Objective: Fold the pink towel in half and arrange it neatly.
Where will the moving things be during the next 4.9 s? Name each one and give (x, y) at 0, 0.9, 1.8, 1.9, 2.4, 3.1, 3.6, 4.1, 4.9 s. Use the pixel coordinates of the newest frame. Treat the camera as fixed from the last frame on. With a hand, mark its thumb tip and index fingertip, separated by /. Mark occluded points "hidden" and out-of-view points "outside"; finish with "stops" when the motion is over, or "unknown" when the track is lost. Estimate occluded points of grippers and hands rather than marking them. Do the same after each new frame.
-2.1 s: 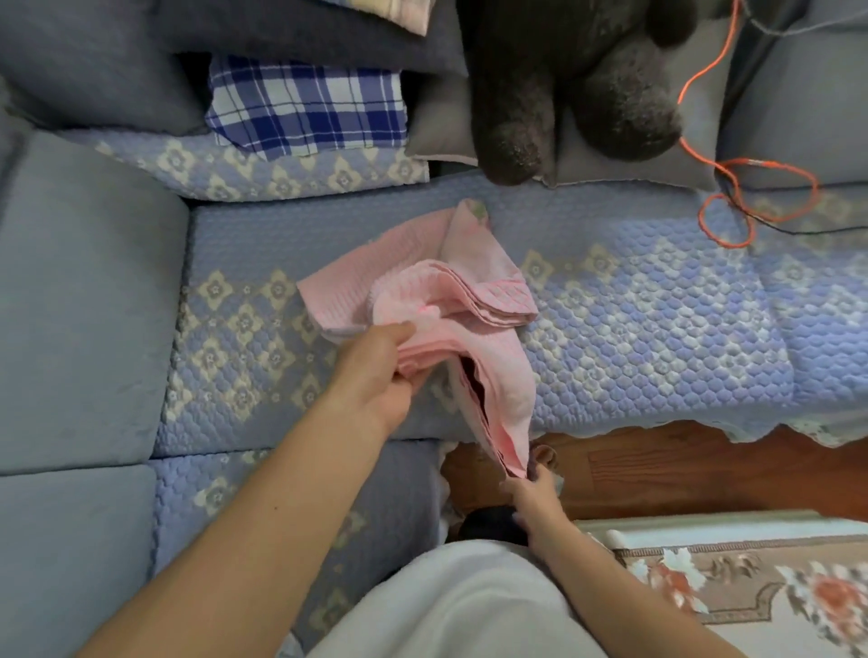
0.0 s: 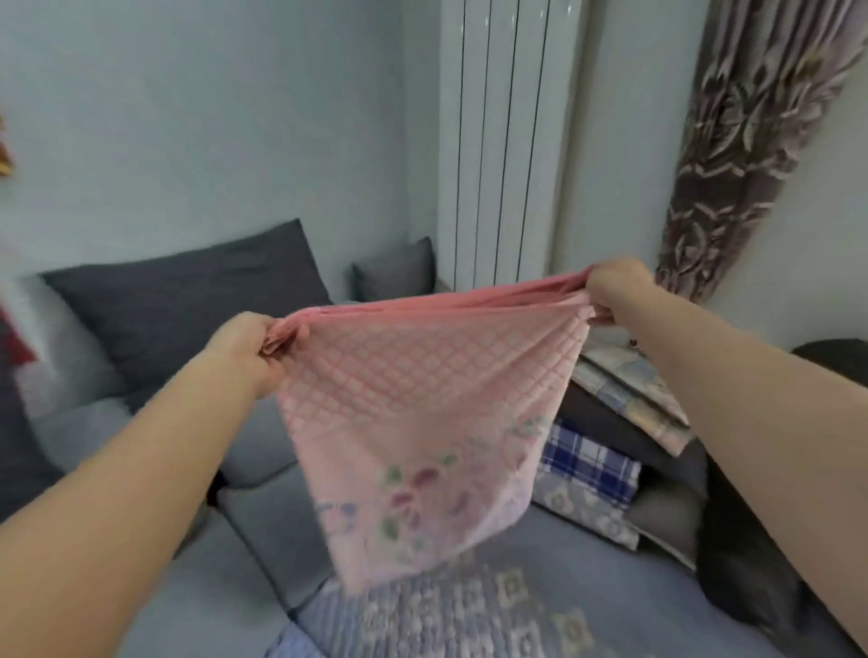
pink floral towel: (427, 421) outside outside outside outside outside outside outside outside
left hand: (289, 330)/(306, 322) outside (522, 601)/(514, 614) (526, 575)/(512, 588) (536, 545)/(525, 554) (537, 559)/(521, 541) (536, 552)/(522, 558) outside outside
right hand: (588, 286)/(582, 282) outside outside outside outside outside/(670, 655) outside/(716, 655) outside outside

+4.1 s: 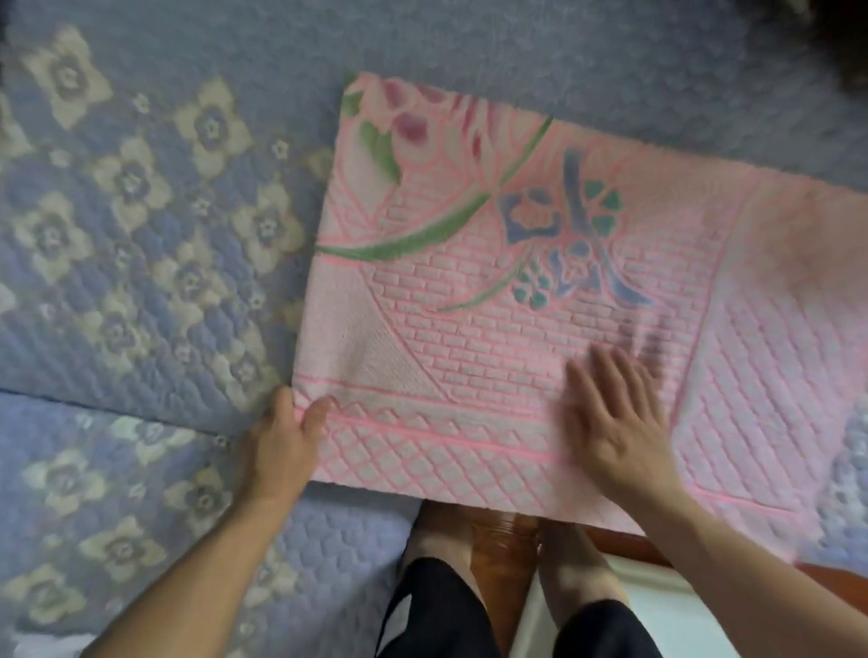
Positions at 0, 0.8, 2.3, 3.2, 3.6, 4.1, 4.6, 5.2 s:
pink floral towel: (576, 319) (558, 320) (438, 337) (391, 331) (394, 321) (426, 303) (462, 300) (501, 316)
left hand: (330, 401)/(297, 416) (629, 535)/(627, 513) (256, 458)/(317, 438) (281, 453)/(252, 456) (331, 387)/(300, 333) (359, 357)/(335, 311) (396, 395)/(385, 421) (371, 224)/(326, 183)
right hand: (572, 408)/(579, 360) (801, 470)/(813, 476) (397, 159)/(411, 111) (389, 33)/(394, 36) (328, 114)/(319, 49) (428, 134)/(436, 68) (556, 120)/(557, 112) (474, 114)/(483, 58)

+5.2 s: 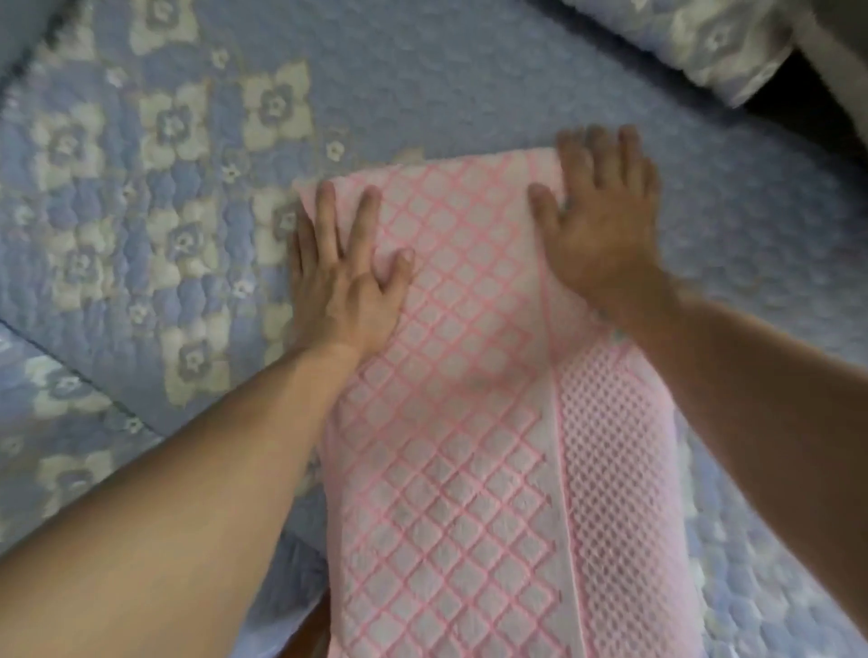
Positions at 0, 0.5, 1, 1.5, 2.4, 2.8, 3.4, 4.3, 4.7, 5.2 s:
pink floral towel: (495, 407) (485, 388) (486, 385) (501, 260) (494, 261) (483, 272) (496, 238) (481, 255) (325, 200) (278, 195)
left hand: (394, 257)/(365, 199) (383, 443)/(431, 402) (368, 497)/(414, 426) (349, 256)/(355, 293) (486, 246)/(461, 176) (456, 205)/(406, 159) (495, 213)/(497, 133) (351, 158)/(306, 219) outside/(180, 12) (269, 217)/(235, 152)
right hand: (542, 189)/(571, 141) (585, 423)/(561, 372) (642, 458)/(601, 386) (658, 299)/(633, 317) (613, 176)/(624, 227) (625, 127)/(635, 140) (614, 86)/(619, 119) (614, 117)/(618, 185) (492, 198)/(464, 240) (339, 242)/(354, 168)

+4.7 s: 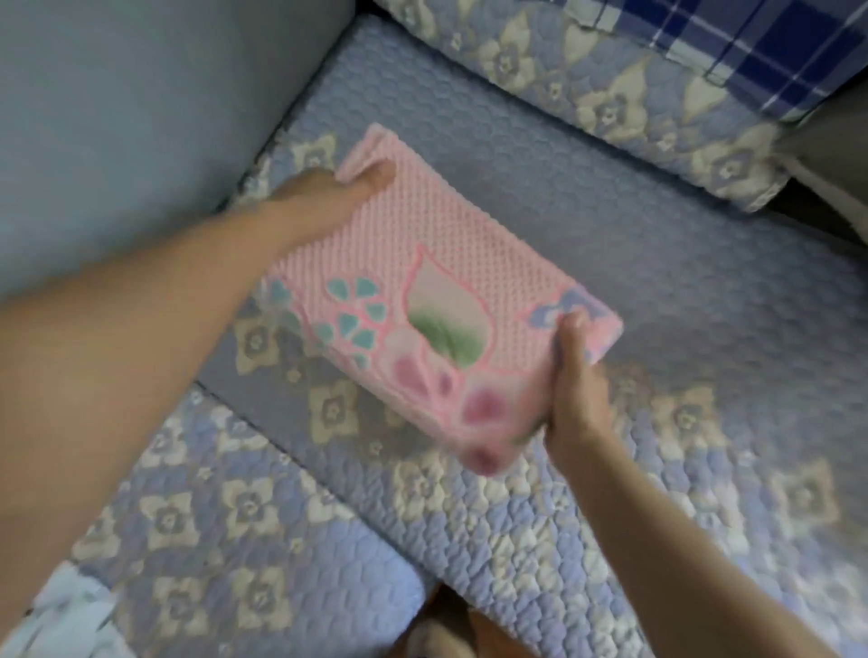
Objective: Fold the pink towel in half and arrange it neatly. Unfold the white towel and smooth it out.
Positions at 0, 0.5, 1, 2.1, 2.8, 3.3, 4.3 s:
pink floral towel: (437, 298) (417, 289) (414, 281) (441, 253) stops
white lace towel: (65, 620) (65, 620) (65, 620) (65, 620) outside outside outside
left hand: (393, 156)/(350, 187) (401, 313)/(377, 269) (408, 378)/(411, 394) outside outside unknown
right hand: (568, 311)/(541, 328) (457, 335)/(466, 284) (485, 377)/(517, 316) outside outside outside unknown

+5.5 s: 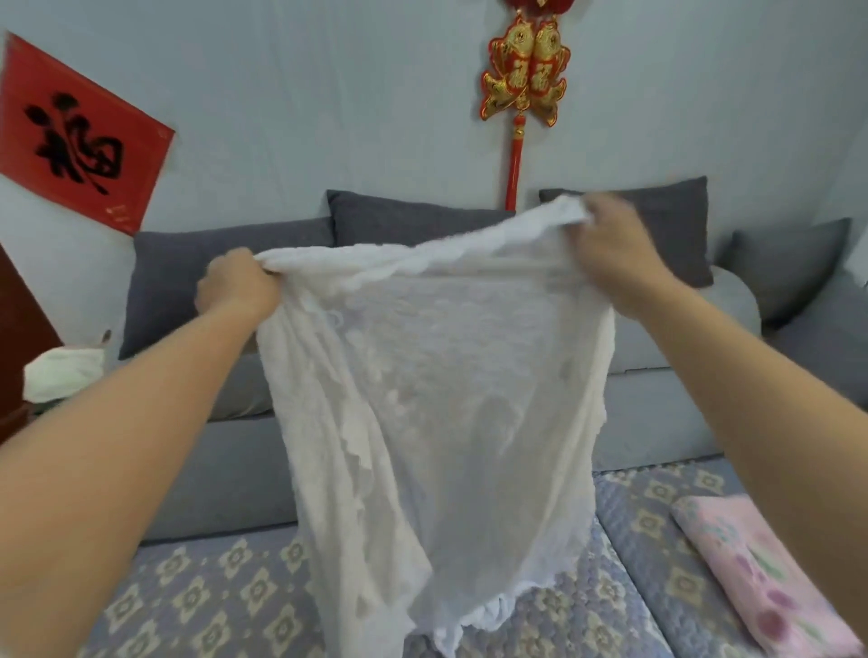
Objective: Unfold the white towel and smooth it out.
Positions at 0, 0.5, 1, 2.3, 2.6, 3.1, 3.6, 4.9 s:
white lace towel: (441, 421) (476, 450) (463, 438) (534, 527) (545, 566) (465, 569) (335, 575) (366, 618)
left hand: (263, 274)/(249, 276) (380, 396)/(347, 339) (235, 369)/(242, 363) (340, 451)/(326, 457) (454, 483)/(465, 493) (350, 421)/(353, 400) (224, 611)/(274, 551) (183, 524)/(166, 533)
right hand: (569, 217)/(560, 227) (621, 300)/(606, 296) (716, 255)/(694, 250) (681, 425)/(707, 414) (445, 640)/(468, 568) (313, 524)/(380, 464) (277, 393)/(280, 371) (287, 512)/(289, 500)

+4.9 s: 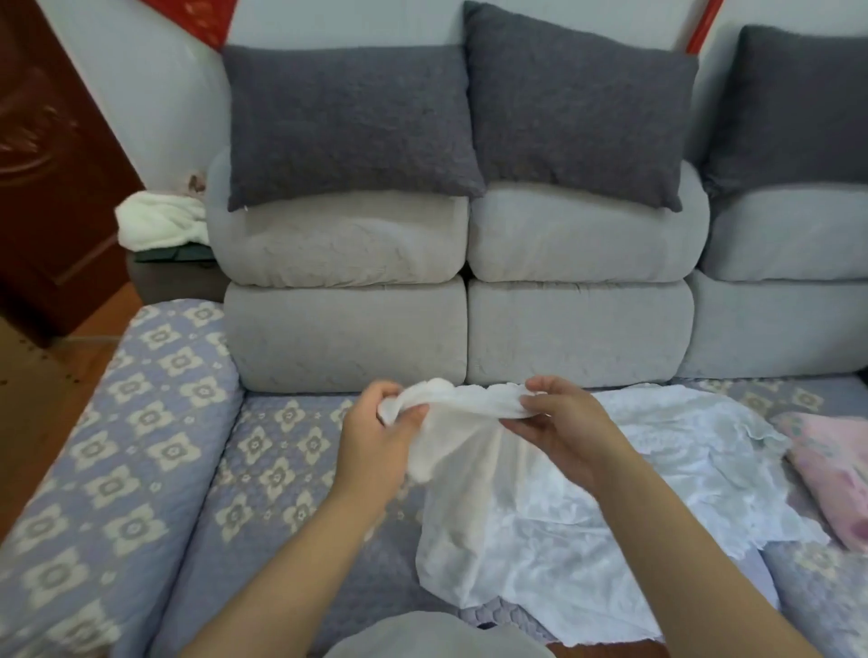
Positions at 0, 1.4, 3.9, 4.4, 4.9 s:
white lace towel: (583, 502) (519, 414) (400, 472) (400, 472) (614, 456)
left hand: (424, 400)/(411, 408) (422, 509)/(424, 518) (532, 593)/(540, 596) (651, 512)/(648, 519) (709, 514)/(708, 516)
right hand: (520, 399)/(520, 387) (530, 227)/(515, 220) outside (776, 618)/(766, 614) (714, 539)/(702, 537)

